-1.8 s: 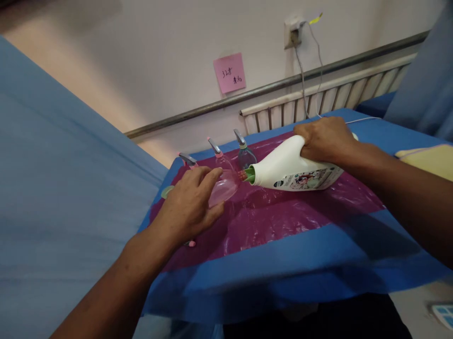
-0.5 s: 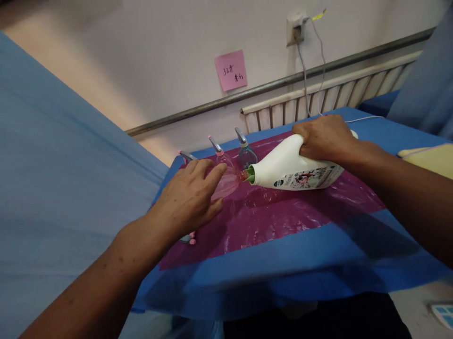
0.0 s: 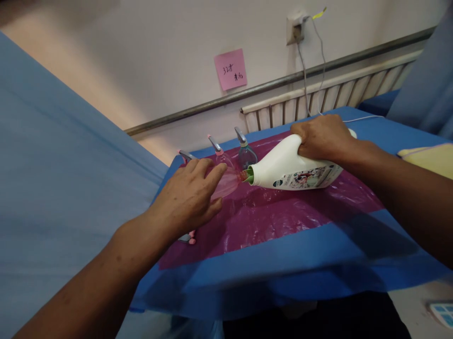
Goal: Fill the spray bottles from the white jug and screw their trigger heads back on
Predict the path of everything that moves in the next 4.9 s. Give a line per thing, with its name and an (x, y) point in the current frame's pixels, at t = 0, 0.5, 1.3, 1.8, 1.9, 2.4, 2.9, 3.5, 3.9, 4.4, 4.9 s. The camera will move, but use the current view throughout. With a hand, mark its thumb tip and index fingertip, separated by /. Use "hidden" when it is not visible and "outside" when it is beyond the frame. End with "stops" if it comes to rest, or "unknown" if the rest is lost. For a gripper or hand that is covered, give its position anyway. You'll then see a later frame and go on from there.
clear pink spray bottle: (226, 183) (226, 184) (226, 186) (226, 188) (226, 188) (226, 190) (226, 193) (227, 194) (227, 193) (228, 189) (229, 186)
left hand: (216, 196)/(226, 172) (216, 197)/(226, 172) (215, 199)/(226, 176) (215, 201)/(227, 180) (215, 202)/(225, 180) (215, 204)/(223, 181) (216, 207)/(227, 180) (216, 207)/(224, 183) (215, 206)/(226, 183) (215, 199)/(228, 177) (216, 195)/(227, 177)
right hand: (293, 145)/(295, 141) (293, 146)/(294, 142) (290, 147)/(293, 144) (289, 149)/(290, 145) (289, 149)/(290, 145) (291, 148)/(290, 145) (288, 149)/(288, 147) (288, 151)/(283, 147) stops

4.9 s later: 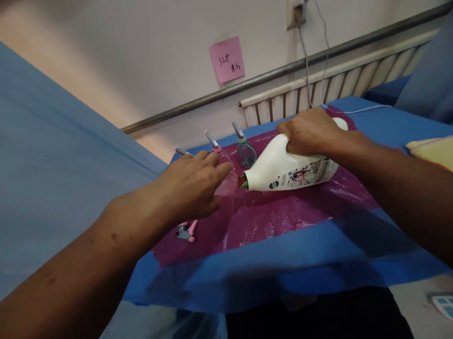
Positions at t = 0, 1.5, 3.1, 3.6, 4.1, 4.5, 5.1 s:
white jug with green spout: (294, 165) (317, 152) (337, 135) stops
clear pink spray bottle: (226, 185) (230, 153) (261, 193) (264, 177) (258, 177) (263, 178) (263, 176)
gray and pink trigger head: (186, 233) (186, 233) (186, 233) (196, 237) (195, 168) (272, 120) (268, 143)
left hand: (213, 194)/(224, 175) (231, 172)/(233, 138) (273, 189)/(253, 163) (274, 188)/(255, 163) (267, 186)/(253, 163) stops
right hand: (285, 144)/(282, 139) (312, 127)/(312, 124) (241, 210)/(233, 207) (194, 237)/(193, 233) (191, 177)/(171, 167) (248, 140)/(258, 117) (252, 157)/(262, 150)

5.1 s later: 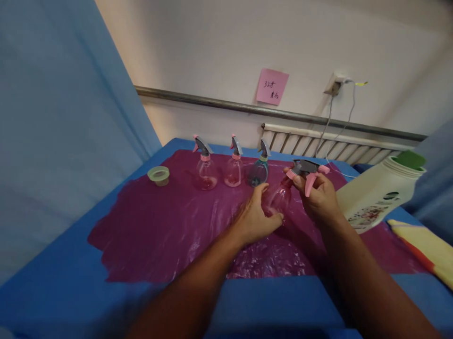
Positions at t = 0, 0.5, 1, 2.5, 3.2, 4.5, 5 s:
clear pink spray bottle: (277, 202) (281, 201) (283, 204) (286, 207) (285, 207) (285, 206) (283, 202)
gray and pink trigger head: (306, 172) (312, 176) (310, 175) (294, 176) (294, 175) (294, 175) (298, 176)
left hand: (281, 216)/(268, 184) (282, 219)/(271, 190) (285, 220)/(277, 193) (284, 225)/(286, 189) (282, 224)/(285, 186) (280, 222)/(284, 185) (277, 220)/(276, 181)
right hand: (288, 179)/(292, 176) (301, 182)/(297, 179) (300, 182)/(293, 177) (294, 188)/(288, 174) (290, 187)/(292, 174) (295, 185)/(293, 166) (288, 188)/(295, 168)

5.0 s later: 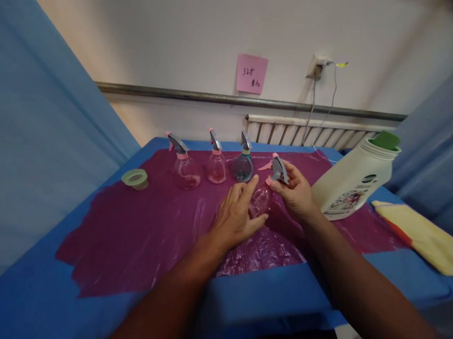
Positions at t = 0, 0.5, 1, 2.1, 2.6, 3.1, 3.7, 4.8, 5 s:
clear pink spray bottle: (260, 199) (266, 180) (268, 172) (279, 166) stops
gray and pink trigger head: (277, 169) (280, 150) (275, 147) (279, 145) stops
left hand: (263, 215)/(258, 176) (256, 205)/(250, 178) (253, 204)/(253, 193) (209, 172)/(246, 177) (208, 172)/(245, 177) (205, 172)/(253, 177) (227, 174)/(265, 191) (253, 196)/(256, 187) (256, 197)/(254, 187)
right hand: (268, 183)/(276, 161) (273, 162)/(276, 152) (271, 156)/(276, 149) (260, 196)/(258, 175) (260, 194)/(259, 173) (261, 200)/(265, 170) (233, 242)/(227, 205) (233, 234)/(223, 207) (238, 229)/(223, 211)

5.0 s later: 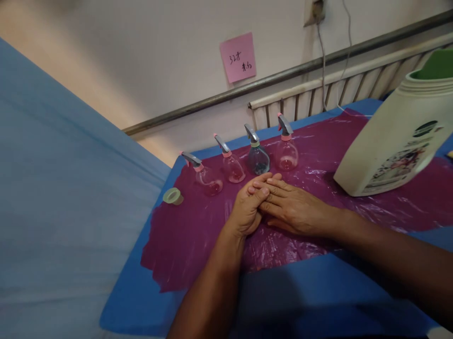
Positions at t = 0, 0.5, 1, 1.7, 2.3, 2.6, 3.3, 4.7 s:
left hand: (273, 189)/(271, 177) (275, 188)/(271, 176) (285, 192)/(280, 201) (287, 193)/(281, 194) (282, 188)/(279, 194) (281, 189)/(280, 194) (302, 206)/(296, 199) (271, 179)/(270, 183)
right hand: (266, 221)/(247, 208) (267, 218)/(243, 206) (299, 172)/(263, 160) (321, 155)/(266, 153) (322, 146)/(274, 159) (324, 146)/(274, 160) (314, 152)/(268, 169) (299, 147)/(298, 149)

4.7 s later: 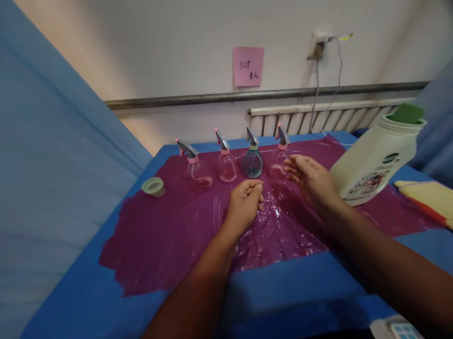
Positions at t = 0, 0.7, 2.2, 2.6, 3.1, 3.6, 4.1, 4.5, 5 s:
clear pink spray bottle: (279, 164) (282, 167) (264, 200) stops
gray and pink trigger head: (282, 137) (287, 136) (261, 169) stops
left hand: (266, 182)/(263, 185) (265, 181)/(265, 184) (262, 186)/(262, 179) (248, 181)/(254, 175) (247, 180)/(250, 179) (236, 173)/(237, 207) (238, 173)/(239, 211) (242, 176)/(242, 217) (256, 183)/(251, 176)
right hand: (295, 156)/(291, 158) (276, 149)/(282, 152) (266, 196)/(261, 183) (266, 196)/(262, 181) (272, 189)/(268, 178) (290, 172)/(297, 198) (291, 172)/(295, 203) (285, 174)/(292, 204) (270, 192)/(270, 180)

